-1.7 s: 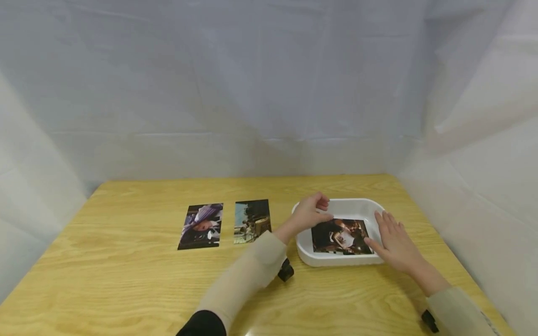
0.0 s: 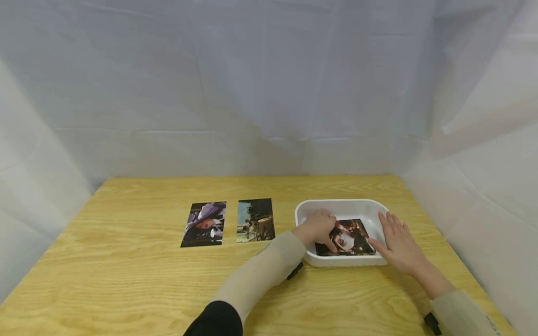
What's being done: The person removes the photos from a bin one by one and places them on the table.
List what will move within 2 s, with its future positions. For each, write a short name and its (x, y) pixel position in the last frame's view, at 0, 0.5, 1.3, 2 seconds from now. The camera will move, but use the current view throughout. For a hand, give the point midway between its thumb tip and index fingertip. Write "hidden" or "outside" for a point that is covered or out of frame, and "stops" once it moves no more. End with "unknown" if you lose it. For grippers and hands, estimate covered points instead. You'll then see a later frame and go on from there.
photo of a dancing couple: (344, 237) (343, 237) (343, 231) (330, 200)
left hand: (326, 236) (323, 236) (327, 217) (306, 192)

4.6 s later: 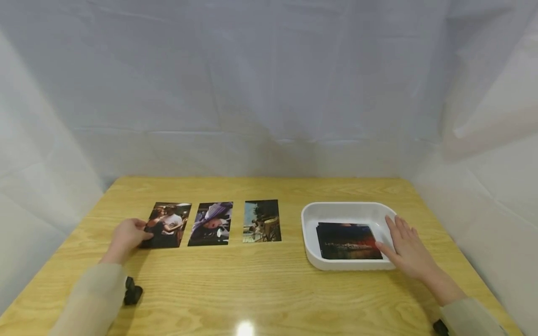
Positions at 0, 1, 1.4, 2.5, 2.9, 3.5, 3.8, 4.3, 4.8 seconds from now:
left hand: (146, 229) (148, 232) (151, 217) (286, 201) (318, 211) (336, 217) (336, 228) (332, 243) (331, 236)

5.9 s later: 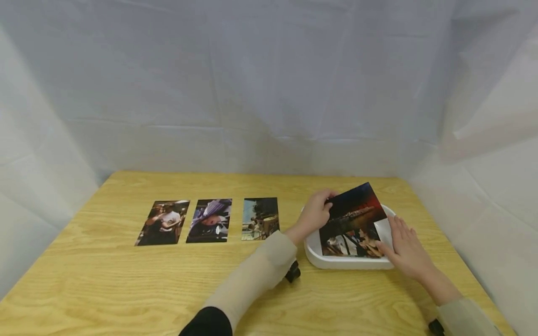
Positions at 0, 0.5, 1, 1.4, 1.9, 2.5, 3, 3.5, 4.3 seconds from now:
dark photo of a ship at dusk: (352, 211) (334, 186) (279, 215) (268, 254) (265, 275) (262, 281) stops
left hand: (326, 198) (300, 186) (251, 222) (240, 259) (238, 279) (235, 284) (235, 285) (235, 287) (261, 251)

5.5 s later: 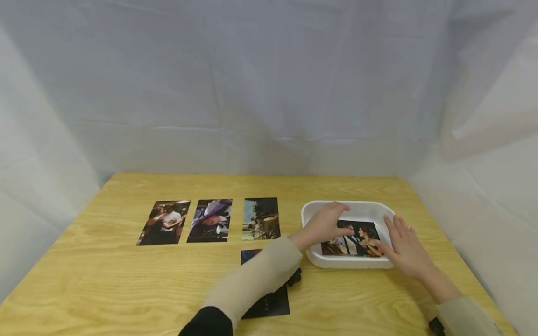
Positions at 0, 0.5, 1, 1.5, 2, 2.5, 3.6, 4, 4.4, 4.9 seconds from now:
photo of a man in suspenders and a woman: (351, 238) (351, 238) (351, 238) (350, 240) (349, 241) (345, 243) (351, 210) (323, 197) (267, 217) (219, 258)
left hand: (342, 219) (341, 228) (336, 234) (331, 246) (332, 239) (330, 237) (327, 198) (297, 193) (246, 219) (200, 261)

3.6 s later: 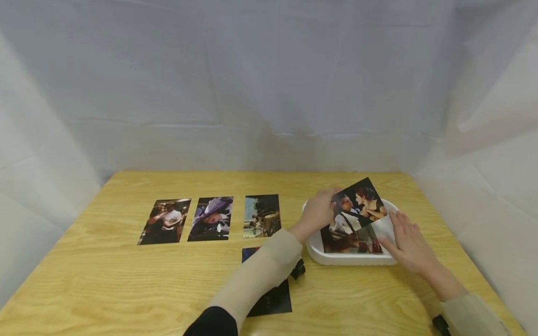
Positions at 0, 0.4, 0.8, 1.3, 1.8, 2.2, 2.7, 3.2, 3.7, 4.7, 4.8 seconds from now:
photo of a man in suspenders and a woman: (353, 207) (325, 194) (268, 215) (220, 257) (202, 277) (199, 280) stops
left hand: (328, 195) (298, 190) (247, 218) (201, 260) (181, 282) (178, 286) (177, 288) (188, 281) (241, 249) (325, 215) (330, 214)

